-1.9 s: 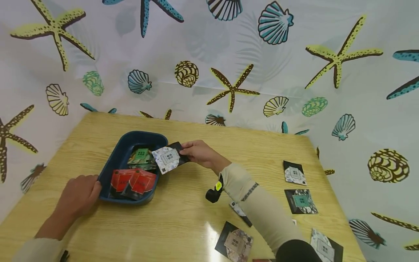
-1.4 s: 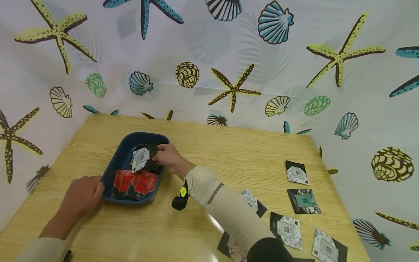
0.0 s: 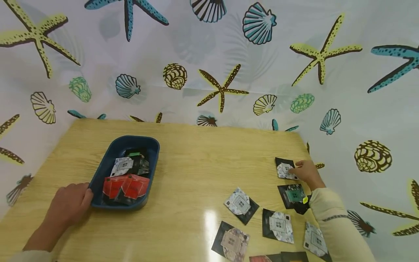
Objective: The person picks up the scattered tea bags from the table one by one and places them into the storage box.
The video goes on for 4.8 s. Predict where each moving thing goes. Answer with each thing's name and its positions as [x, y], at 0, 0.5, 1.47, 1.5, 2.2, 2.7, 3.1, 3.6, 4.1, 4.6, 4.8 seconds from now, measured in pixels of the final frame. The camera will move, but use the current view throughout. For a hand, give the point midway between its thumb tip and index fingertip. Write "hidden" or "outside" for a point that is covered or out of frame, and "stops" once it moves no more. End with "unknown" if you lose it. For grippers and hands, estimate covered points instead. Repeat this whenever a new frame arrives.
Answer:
white and black tea bag: [285, 169] [285, 168] [269, 166] [269, 166] [245, 158] [209, 155] [164, 158] [143, 163] stops
right hand: [289, 164] [285, 167] [274, 163] [273, 163] [251, 157] [219, 156] [179, 156] [156, 160] [161, 158] [154, 156] [155, 164]

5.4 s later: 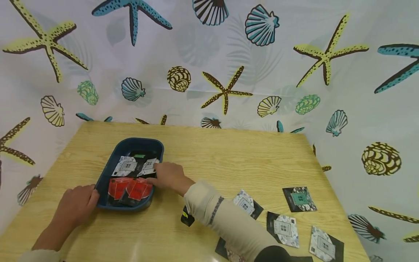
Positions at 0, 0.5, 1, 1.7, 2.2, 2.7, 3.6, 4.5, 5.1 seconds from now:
white and black tea bag: [247, 205] [246, 207] [244, 209] [239, 200] [222, 178] [198, 168] [141, 168] [133, 170] [133, 170]
right hand: [155, 173] [179, 164] [241, 193] [239, 189] [228, 171] [206, 161] [151, 162] [178, 158] [275, 169]

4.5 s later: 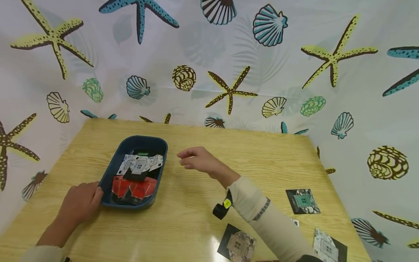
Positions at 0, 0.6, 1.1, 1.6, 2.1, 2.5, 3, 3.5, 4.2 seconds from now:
teal and black tea bag: [303, 202] [303, 202] [303, 201] [301, 199] [301, 201] [297, 200] [291, 187] [275, 177] [213, 158]
right hand: [183, 157] [279, 170] [296, 187] [296, 189] [300, 195] [303, 195] [298, 184] [284, 173] [226, 154]

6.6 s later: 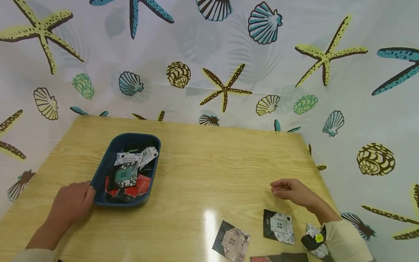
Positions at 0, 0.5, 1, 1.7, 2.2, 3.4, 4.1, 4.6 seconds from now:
white and black tea bag: [279, 226] [280, 226] [281, 225] [281, 216] [268, 192] [148, 151] [137, 158] [135, 157]
right hand: [270, 185] [273, 207] [270, 211] [281, 204] [272, 187] [162, 148] [156, 155] [156, 148]

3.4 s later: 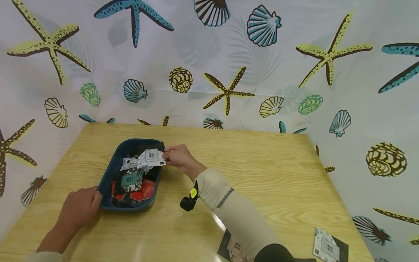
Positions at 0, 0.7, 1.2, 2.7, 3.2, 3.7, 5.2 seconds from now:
white and black tea bag: [151, 155] [142, 162] stops
white and black tea bag: [331, 247] [331, 247] [331, 247] [328, 247] [328, 247] [302, 211] [169, 168]
right hand: [166, 152] [160, 159] [160, 152] [318, 238] [327, 236] [303, 200] [182, 165]

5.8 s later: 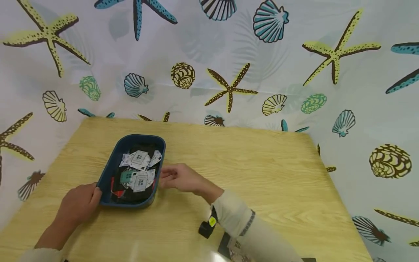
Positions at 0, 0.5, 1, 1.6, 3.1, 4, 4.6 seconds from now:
pinkish-beige and black tea bag: [232, 249] [232, 249] [237, 244] [239, 242] [220, 178] [136, 177] [123, 186]
right hand: [166, 174] [240, 194] [236, 226] [237, 228] [231, 172] [151, 171] [175, 180]

